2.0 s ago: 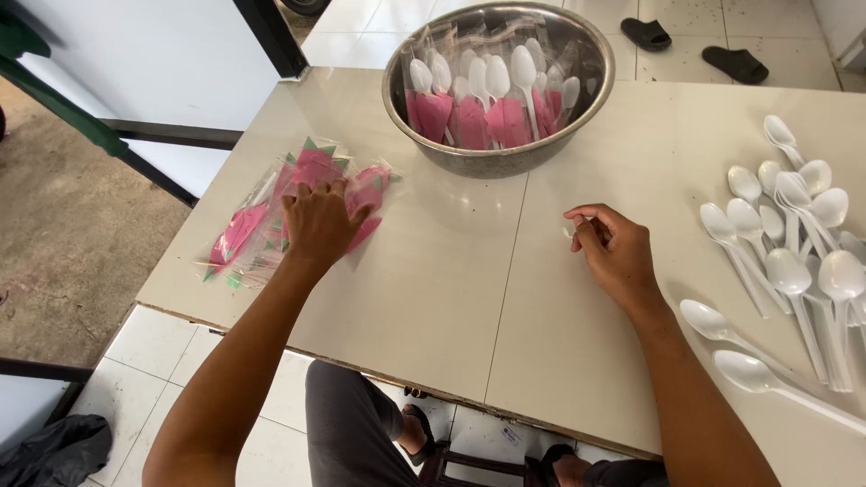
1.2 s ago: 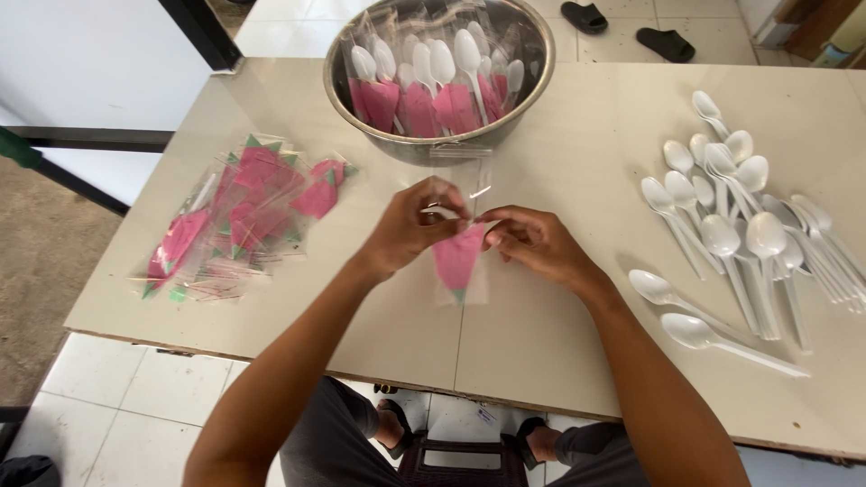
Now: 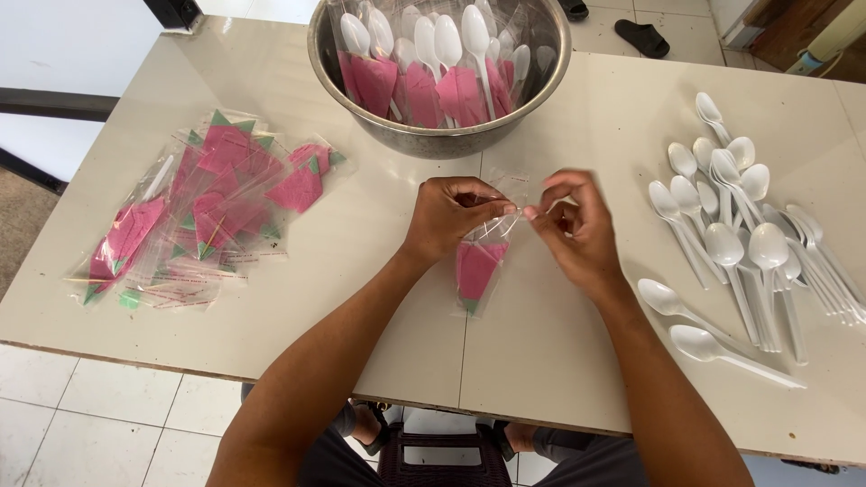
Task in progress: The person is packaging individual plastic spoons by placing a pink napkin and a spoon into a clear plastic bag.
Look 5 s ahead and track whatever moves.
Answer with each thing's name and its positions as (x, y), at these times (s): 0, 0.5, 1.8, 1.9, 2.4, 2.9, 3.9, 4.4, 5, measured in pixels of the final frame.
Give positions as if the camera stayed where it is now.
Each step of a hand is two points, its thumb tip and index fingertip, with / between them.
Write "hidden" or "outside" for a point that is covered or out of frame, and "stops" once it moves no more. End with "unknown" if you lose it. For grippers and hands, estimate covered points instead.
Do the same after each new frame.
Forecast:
clear plastic bag with pink napkin: (484, 249) (500, 244) (539, 176) (569, 152) (517, 172) (517, 183) (510, 183) (509, 180) (516, 178)
white plastic spoon: (683, 311) (683, 311) (683, 311) (683, 311) (683, 311) (683, 311) (669, 300) (680, 209) (585, 192)
left hand: (509, 209)/(505, 202) (509, 230)/(515, 210) (470, 174)/(472, 168) (464, 182)/(466, 184) (503, 186)/(500, 165) (504, 190)/(499, 140) (490, 177)/(487, 149) (491, 188)/(489, 148) (503, 199)/(497, 147)
right hand: (531, 211)/(547, 183) (543, 198)/(541, 197) (582, 181)/(571, 174) (603, 171)/(601, 151) (525, 213)/(518, 187) (541, 206)/(530, 199) (662, 276)/(647, 283) (750, 204)/(756, 200) (645, 213)/(654, 210)

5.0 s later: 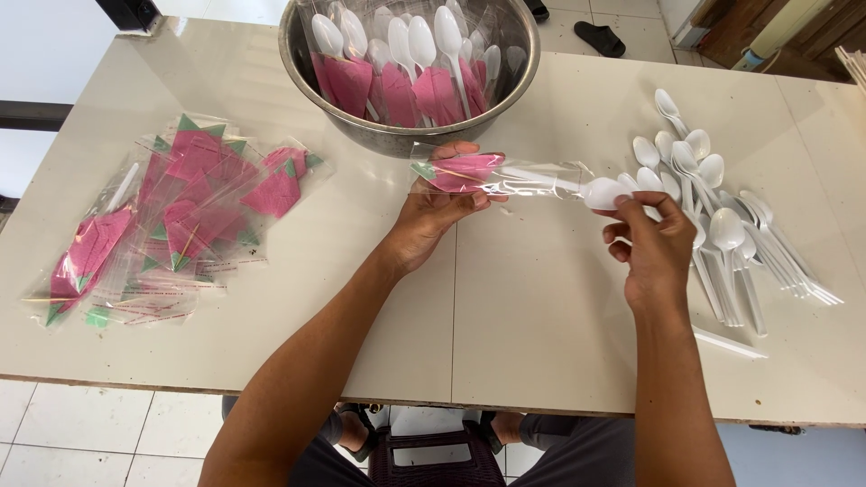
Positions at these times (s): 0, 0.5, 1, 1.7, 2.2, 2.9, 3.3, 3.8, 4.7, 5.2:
clear plastic bag with pink napkin: (498, 174) (490, 180) (503, 170) (464, 179) (487, 176) (528, 171) (555, 139) (459, 32) (469, 47) (469, 47)
white plastic spoon: (562, 185) (491, 186) (512, 168) (469, 181) (490, 180) (538, 169) (559, 137) (452, 26) (466, 38) (466, 38)
white plastic spoon: (713, 340) (713, 340) (713, 340) (713, 340) (713, 340) (713, 340) (713, 340) (713, 340) (692, 327) (666, 258)
left hand: (487, 195)/(478, 145) (481, 192)/(476, 149) (448, 162)/(476, 135) (453, 152)/(479, 149) (452, 164)/(468, 163) (485, 198)/(480, 192) (501, 206)/(501, 212) (489, 205)/(495, 212) (417, 184)/(422, 188) (305, 182)/(288, 163)
right hand: (619, 203)/(627, 200) (555, 200)/(557, 189) (582, 174)/(582, 172) (525, 200)/(516, 179) (541, 190)/(542, 178) (569, 176)/(539, 186) (549, 165)/(553, 178) (502, 22)/outside (676, 331)/(674, 312) (653, 256)/(642, 243)

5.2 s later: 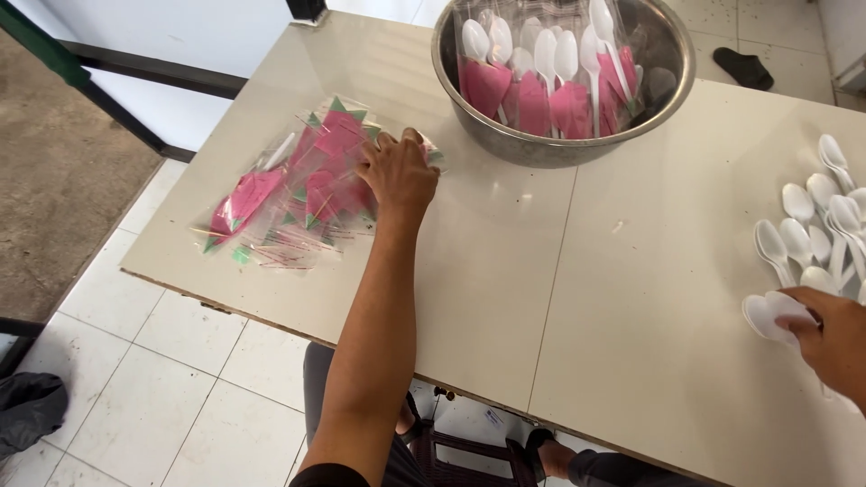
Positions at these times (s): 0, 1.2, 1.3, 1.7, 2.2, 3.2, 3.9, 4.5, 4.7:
clear plastic bag with pink napkin: (403, 165) (439, 186) (458, 187) (545, 228) (597, 226) (655, 175) (607, 265) (602, 248) (622, 240)
white plastic spoon: (809, 322) (786, 303) (784, 311) (755, 323) (738, 299) (759, 205) (708, 227) (747, 230) (734, 232)
white plastic spoon: (774, 329) (787, 361) stops
left hand: (429, 170)/(419, 151) (484, 173)/(476, 164) (500, 165)/(493, 165) (575, 161)/(576, 186) (585, 182)/(581, 180) (602, 174)/(586, 171) (616, 254)/(624, 252) (618, 237)/(606, 235) (612, 230)/(622, 233)
right hand: (786, 317)/(774, 299) (760, 288)/(757, 272) (755, 281)/(777, 277) (752, 267)/(763, 260) (734, 305)/(738, 284) (719, 194)/(723, 189) (688, 214)/(675, 192) (762, 201)/(757, 201) (741, 206)/(736, 199)

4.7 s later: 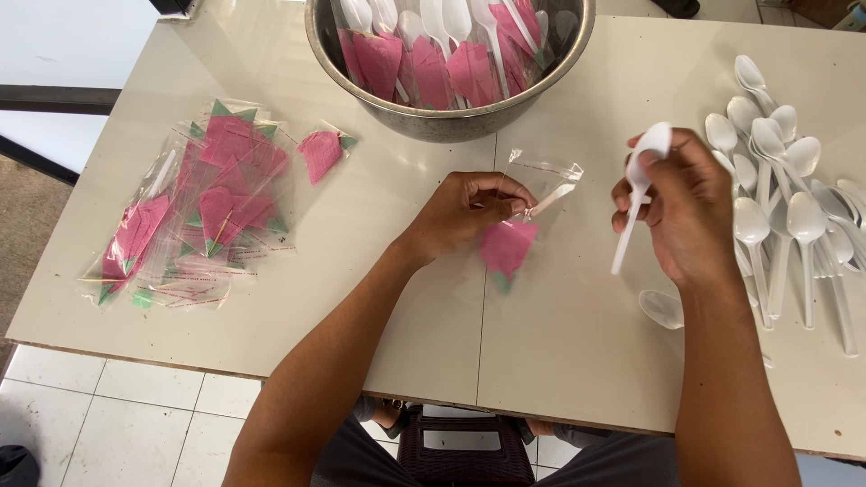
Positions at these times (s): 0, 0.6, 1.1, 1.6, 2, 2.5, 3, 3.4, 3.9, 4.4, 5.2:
clear plastic bag with pink napkin: (522, 221) (485, 200) (493, 226) (501, 222) (499, 232) (506, 240) (503, 235) (496, 235) (500, 228) (487, 237) (566, 100)
white plastic spoon: (639, 189) (609, 203) (612, 202) (629, 192) (657, 163) (596, 178) (570, 189) (570, 194) (532, 213) (489, 233) (566, 93)
left hand: (520, 207)/(532, 207) (512, 192)/(517, 151) (516, 210)/(516, 150) (518, 189)/(524, 191) (525, 208)/(519, 207) (536, 218)/(538, 217) (532, 213)/(538, 206) (528, 210)/(534, 203) (520, 208)/(529, 201) (522, 203)/(527, 200) (447, 133)/(487, 148)
right hand: (642, 159)/(636, 153) (597, 185)/(583, 172) (606, 179)/(594, 169) (651, 152)/(655, 153) (717, 133)/(727, 138) (641, 150)/(655, 154) (623, 157)/(637, 143) (617, 164)/(625, 150) (585, 179)/(578, 172) (553, 191)/(552, 193) (568, 138)/(571, 131)

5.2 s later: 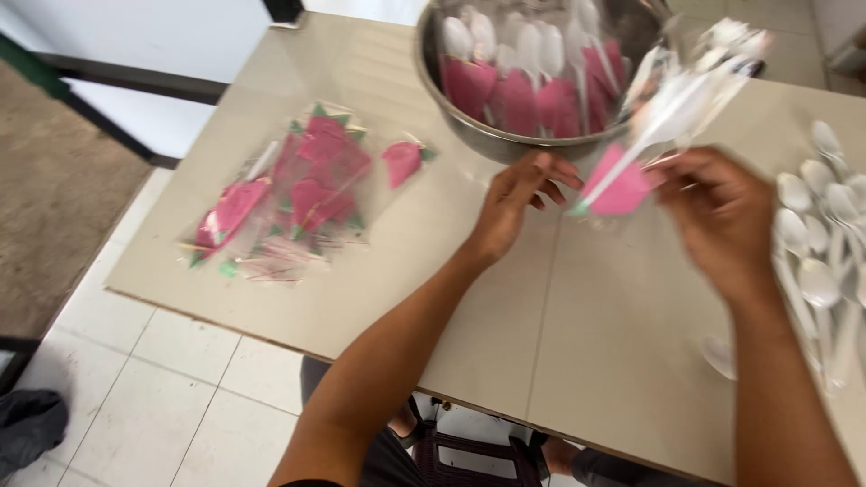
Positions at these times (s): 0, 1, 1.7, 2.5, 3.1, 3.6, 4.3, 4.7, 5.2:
clear plastic bag with pink napkin: (649, 142) (594, 59) stops
white plastic spoon: (649, 135) (599, 49) stops
clear plastic bag with pink napkin: (401, 164) (391, 171) (492, 154) (586, 232) (580, 244) (568, 250) (557, 242) (557, 240) (605, 198)
left hand: (542, 158)/(573, 176) (566, 195)/(572, 214) (560, 184)/(569, 195) (580, 191)/(580, 185) (581, 201)/(576, 194) (585, 196)/(550, 163) (589, 207)/(587, 203) (585, 222)/(590, 213) (564, 210)/(573, 194)
right hand: (652, 176)/(657, 171) (405, 180)/(378, 160) (476, 179)/(471, 169) (618, 232)/(582, 216) (599, 220)/(605, 190) (596, 223)/(589, 206) (629, 206)/(627, 186) (596, 216)/(598, 211) (654, 204)/(656, 200)

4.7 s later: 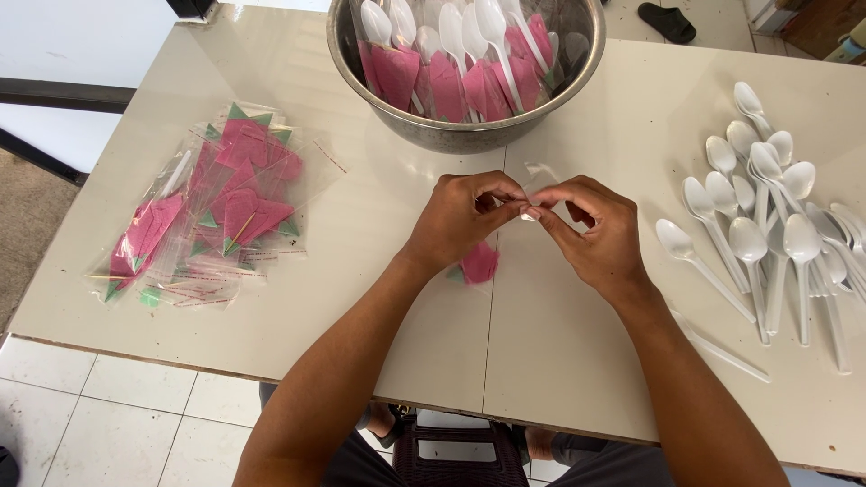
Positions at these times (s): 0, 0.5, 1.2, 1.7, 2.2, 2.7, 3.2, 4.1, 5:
clear plastic bag with pink napkin: (498, 230) (541, 182) (532, 166) (515, 158) (514, 162) (514, 168) (533, 175) (515, 172) (557, 163)
white plastic spoon: (708, 345) (708, 345) (708, 345) (708, 345) (690, 329) (743, 204) (583, 185) (538, 171) (573, 169)
left hand: (522, 209)/(526, 200) (500, 198)/(507, 181) (504, 171)/(526, 151) (479, 151)/(495, 128) (474, 155)/(495, 134) (488, 178)/(494, 133) (513, 194)/(510, 132) (519, 190)/(521, 141) (492, 182)/(481, 95)
right hand: (531, 203)/(531, 198) (586, 184)/(587, 181) (538, 222)/(539, 198) (665, 170)/(629, 193) (672, 312)/(665, 310) (790, 202)/(792, 217) (646, 183)/(657, 180) (598, 167)/(582, 153) (605, 184)/(606, 164)

